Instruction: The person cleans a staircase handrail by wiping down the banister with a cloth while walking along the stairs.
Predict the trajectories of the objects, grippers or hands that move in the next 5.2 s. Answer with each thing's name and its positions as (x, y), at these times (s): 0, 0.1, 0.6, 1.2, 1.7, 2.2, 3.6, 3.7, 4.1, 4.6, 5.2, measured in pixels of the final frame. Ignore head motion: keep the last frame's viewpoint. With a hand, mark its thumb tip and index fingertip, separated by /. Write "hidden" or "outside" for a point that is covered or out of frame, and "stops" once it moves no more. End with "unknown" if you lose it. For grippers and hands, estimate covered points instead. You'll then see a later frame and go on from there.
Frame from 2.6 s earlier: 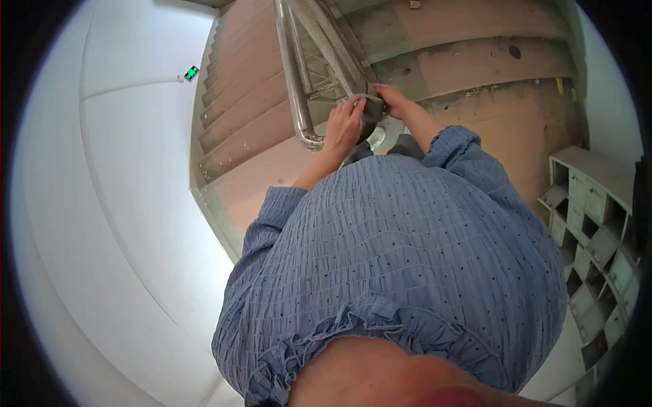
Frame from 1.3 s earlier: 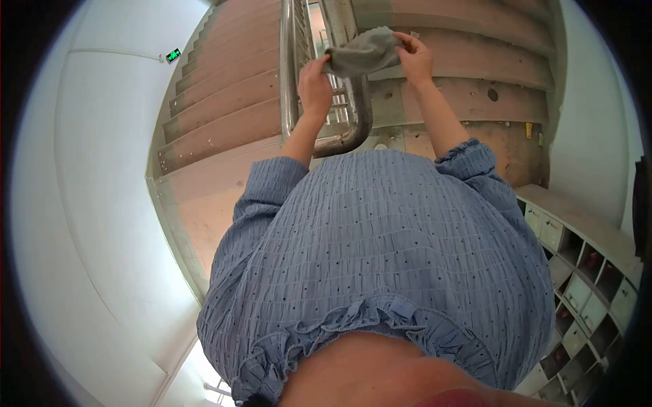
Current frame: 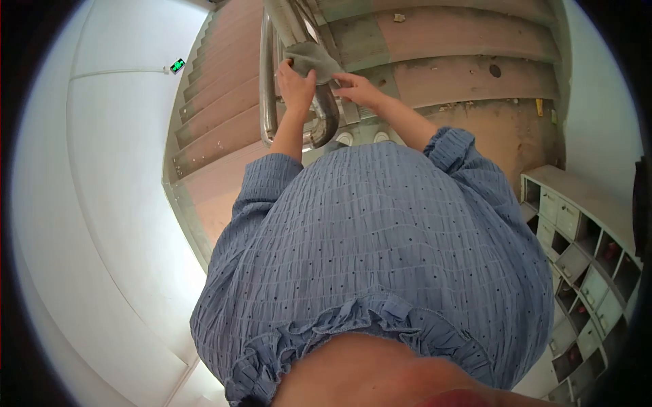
gray-green cleaning cloth: (313, 61) (300, 62) (277, 65) (342, 56) (325, 102) (360, 68) (348, 61) (347, 67) (361, 63) (405, 81) (430, 53)
left hand: (312, 71)/(289, 59) (297, 71)/(274, 62) (276, 74)/(256, 65) (335, 50)/(319, 43) (316, 96)/(306, 82) (341, 69)/(330, 54) (320, 84)/(322, 75) (314, 87)/(317, 79) (344, 78)/(352, 66) (401, 86)/(410, 76) (431, 65)/(442, 59)
right hand: (334, 94)/(331, 77) (329, 94)/(326, 80) (308, 88)/(307, 81) (363, 63)/(356, 57) (345, 104)/(341, 91) (381, 75)/(381, 67) (368, 46)/(361, 39) (367, 58)/(362, 52) (379, 72)/(374, 64) (404, 92)/(399, 88) (423, 44)/(416, 40)

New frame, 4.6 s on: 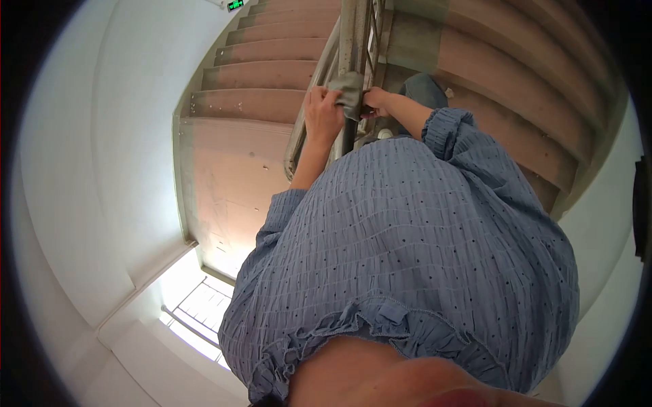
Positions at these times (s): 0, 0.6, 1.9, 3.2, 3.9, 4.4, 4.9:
gray-green cleaning cloth: (348, 94) (351, 61) (296, 18) (261, 118) (255, 114) (270, 117) (257, 143)
left hand: (333, 106)/(339, 92) (338, 81)/(348, 70) (280, 68)/(281, 46) (257, 135)/(255, 129) (249, 128)/(250, 124) (261, 132)/(258, 126) (256, 163)/(251, 155)
right hand: (359, 100)/(355, 98) (353, 49)/(346, 47) (313, 2)/outside (266, 112)/(259, 108) (257, 113)/(247, 105) (272, 99)/(270, 100) (265, 133)/(257, 127)

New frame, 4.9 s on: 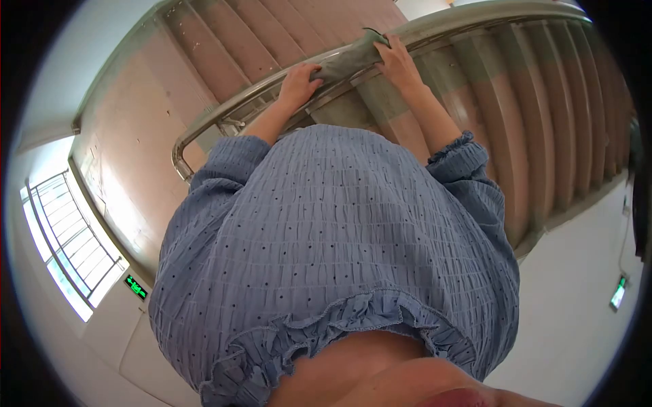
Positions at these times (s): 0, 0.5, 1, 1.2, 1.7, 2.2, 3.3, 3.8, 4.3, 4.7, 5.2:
gray-green cleaning cloth: (349, 59) (341, 63) (299, 72) (310, 67) (315, 69) (296, 87) (322, 81) (324, 83) (327, 81) (356, 70) (355, 77)
left hand: (320, 80)/(319, 67) (320, 80)/(316, 69) (276, 79)/(278, 77) (283, 76)/(285, 71) (289, 77)/(290, 74) (275, 100)/(275, 93) (296, 96)/(300, 92) (297, 98)/(300, 91) (304, 100)/(305, 94) (331, 87)/(334, 84) (335, 91)/(338, 87)
right hand: (377, 56)/(376, 43) (370, 54)/(370, 52) (327, 59)/(324, 58) (335, 52)/(330, 47) (341, 57)/(336, 56) (323, 80)/(318, 79) (351, 86)/(346, 82) (351, 90)/(349, 84) (351, 85)/(355, 77) (378, 74)/(383, 70) (374, 80)/(371, 77)

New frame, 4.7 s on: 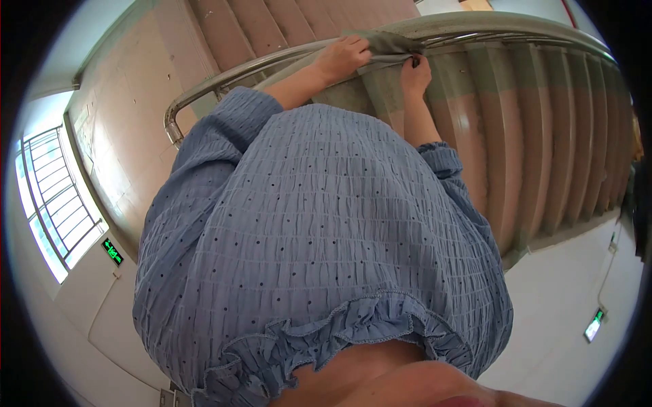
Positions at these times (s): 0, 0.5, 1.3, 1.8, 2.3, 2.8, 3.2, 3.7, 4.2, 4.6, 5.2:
gray-green cleaning cloth: (388, 47) (383, 55) (418, 70) (414, 72) (432, 27) (394, 25) (374, 23) (404, 5) outside outside (348, 15)
left hand: (359, 59)/(363, 57) (364, 65)/(368, 61) (431, 59)/(432, 58) (427, 52)/(432, 53) (404, 10)/(401, 5) (360, 39)/(373, 30) (340, 35)/(350, 26) (367, 17)/(378, 9) outside outside (297, 30)/(313, 21)
right hand: (409, 57)/(414, 54) (399, 63)/(395, 59) (399, 78)/(401, 75) (396, 81)/(395, 77) (445, 46)/(450, 38) (425, 30)/(416, 22) (405, 22)/(396, 17) (438, 8)/(426, 1) outside outside (392, 20)/(382, 16)

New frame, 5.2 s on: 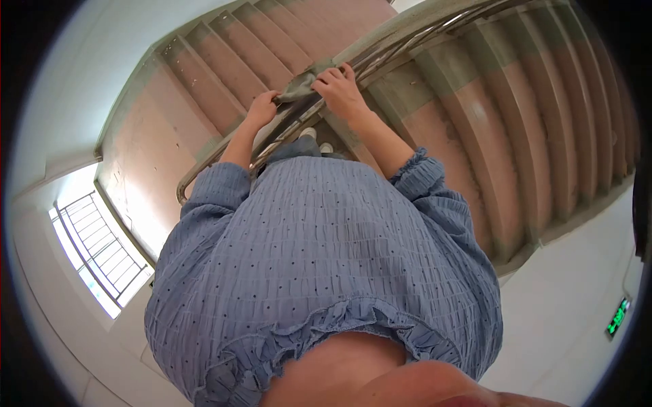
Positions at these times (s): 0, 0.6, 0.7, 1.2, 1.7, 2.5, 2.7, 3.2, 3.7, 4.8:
gray-green cleaning cloth: (302, 85) (313, 111) (311, 113) (335, 103) (336, 109) (331, 104) (331, 103) (346, 105) (406, 113) (430, 103)
left hand: (272, 100)/(282, 91) (288, 121)/(294, 116) (287, 127)/(293, 123) (313, 116)/(318, 111) (313, 124)/(317, 119) (309, 123)/(309, 113) (309, 121)/(310, 110) (321, 109)/(325, 106) (407, 110)/(411, 110) (439, 98)/(438, 97)
right hand: (325, 86)/(320, 85) (334, 118)/(329, 117) (335, 117)/(331, 115) (359, 110)/(354, 105) (362, 114)/(356, 110) (355, 100)/(351, 98) (355, 101)/(351, 100) (371, 114)/(367, 108) (407, 122)/(404, 115) (418, 118)/(414, 111)

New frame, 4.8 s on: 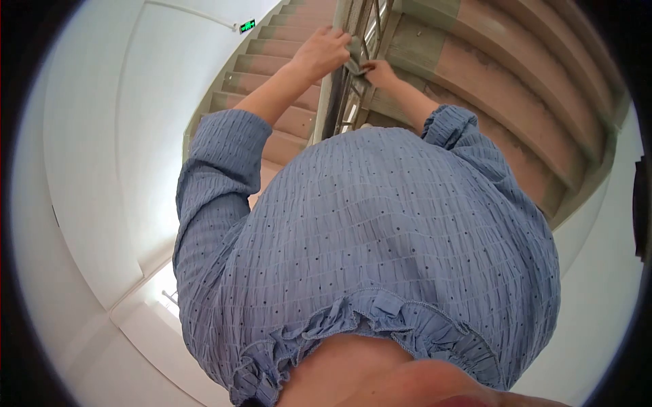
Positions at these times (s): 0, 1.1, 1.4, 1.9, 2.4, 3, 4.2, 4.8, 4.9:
gray-green cleaning cloth: (354, 59) (245, 87) (237, 76) (222, 94) (212, 94) (244, 107) (263, 102) (334, 64) (337, 76)
left hand: (338, 54)/(337, 53) (236, 108)/(241, 95) (237, 100)/(245, 90) (219, 120)/(227, 111) (212, 111)/(220, 104) (236, 130)/(237, 122) (255, 127)/(259, 116) (319, 90)/(321, 82) (323, 99)/(327, 92)
right hand: (364, 78)/(358, 72) (252, 71)/(253, 71) (238, 58)/(237, 56) (230, 75)/(228, 70) (218, 86)/(214, 75) (260, 93)/(251, 91) (281, 91)/(277, 91) (358, 62)/(351, 55) (363, 69)/(357, 63)

